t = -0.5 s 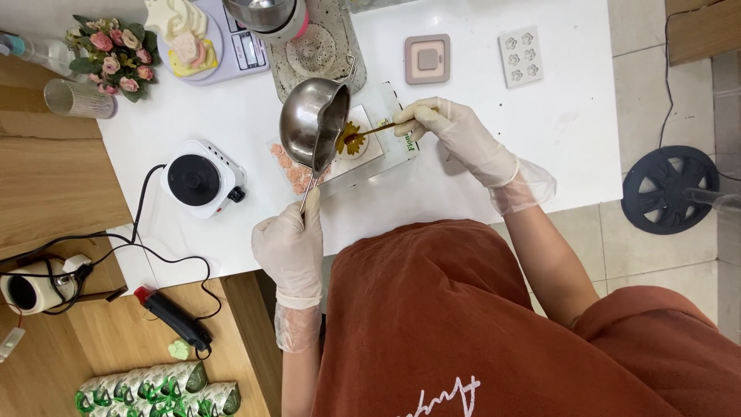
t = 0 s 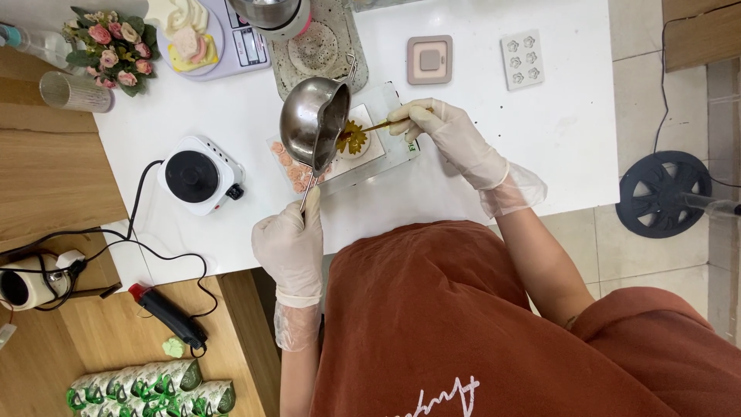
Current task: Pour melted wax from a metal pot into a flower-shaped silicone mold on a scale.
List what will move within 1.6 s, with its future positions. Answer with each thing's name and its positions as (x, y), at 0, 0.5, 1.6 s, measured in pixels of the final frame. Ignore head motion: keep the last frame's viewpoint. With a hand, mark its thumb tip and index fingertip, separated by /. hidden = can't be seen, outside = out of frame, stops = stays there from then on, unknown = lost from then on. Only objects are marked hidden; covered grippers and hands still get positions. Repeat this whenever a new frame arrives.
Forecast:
small steel pouring pot: (315, 123) (298, 126) (183, 184)
small gold spoon: (377, 126) (385, 126) (180, 202)
left hand: (315, 190)/(307, 216) (309, 196)/(308, 211) (222, 217)/(248, 216)
right hand: (410, 110)/(392, 118) (424, 108)/(408, 117) (198, 207)/(194, 207)

